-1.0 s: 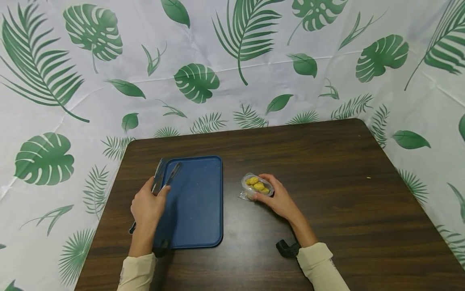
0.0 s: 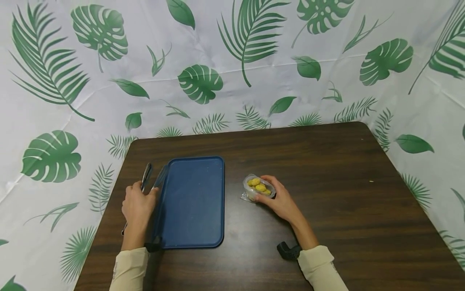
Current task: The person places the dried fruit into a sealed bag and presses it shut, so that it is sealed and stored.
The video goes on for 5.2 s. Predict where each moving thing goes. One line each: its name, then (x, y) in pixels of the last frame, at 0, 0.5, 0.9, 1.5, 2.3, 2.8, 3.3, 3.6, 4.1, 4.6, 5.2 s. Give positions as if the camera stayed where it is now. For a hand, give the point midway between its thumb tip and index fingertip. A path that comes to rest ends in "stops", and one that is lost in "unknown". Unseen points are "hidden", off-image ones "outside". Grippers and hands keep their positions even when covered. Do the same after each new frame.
clear zip bag of yellow dried fruit: (259, 188) (258, 188) (259, 188) (258, 188) (258, 188) (260, 189) (259, 190) (257, 191) (253, 194) (254, 199) (254, 187)
left hand: (151, 185) (147, 189) (147, 191) (158, 174) (225, 179) (250, 186) (249, 187) (246, 187) (246, 191) (251, 194) (241, 177)
right hand: (260, 187) (260, 187) (260, 187) (259, 187) (261, 187) (260, 188) (262, 189) (271, 190) (265, 198) (265, 201) (275, 190)

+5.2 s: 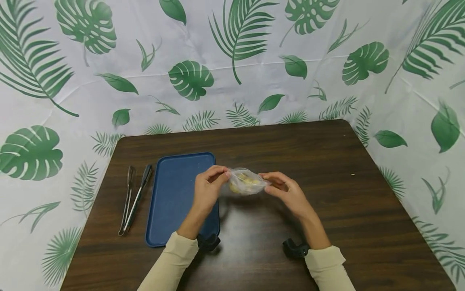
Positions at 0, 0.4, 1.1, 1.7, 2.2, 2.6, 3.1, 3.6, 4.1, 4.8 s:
clear zip bag of yellow dried fruit: (246, 182) (249, 181) (248, 180) (243, 179) (243, 178) (242, 173) (245, 177) (243, 188) (245, 191) (245, 193)
left hand: (233, 172) (235, 172) (235, 165) (237, 156) (224, 158) (232, 186) (230, 192) (232, 176) (234, 181) (238, 182)
right hand: (266, 184) (261, 186) (263, 185) (261, 190) (260, 173) (260, 167) (268, 166) (263, 176) (265, 183) (253, 183)

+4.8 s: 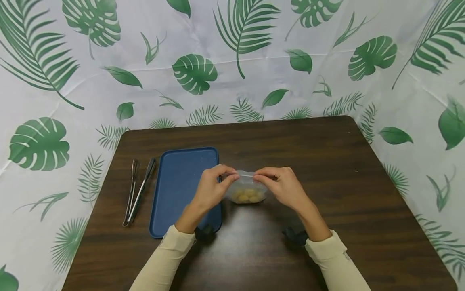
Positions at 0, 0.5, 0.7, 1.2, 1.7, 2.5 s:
left hand: (241, 176) (243, 179) (245, 179) (246, 183) (243, 184) (232, 184)
right hand: (256, 178) (251, 180) (249, 179) (249, 184) (255, 185) (272, 188)

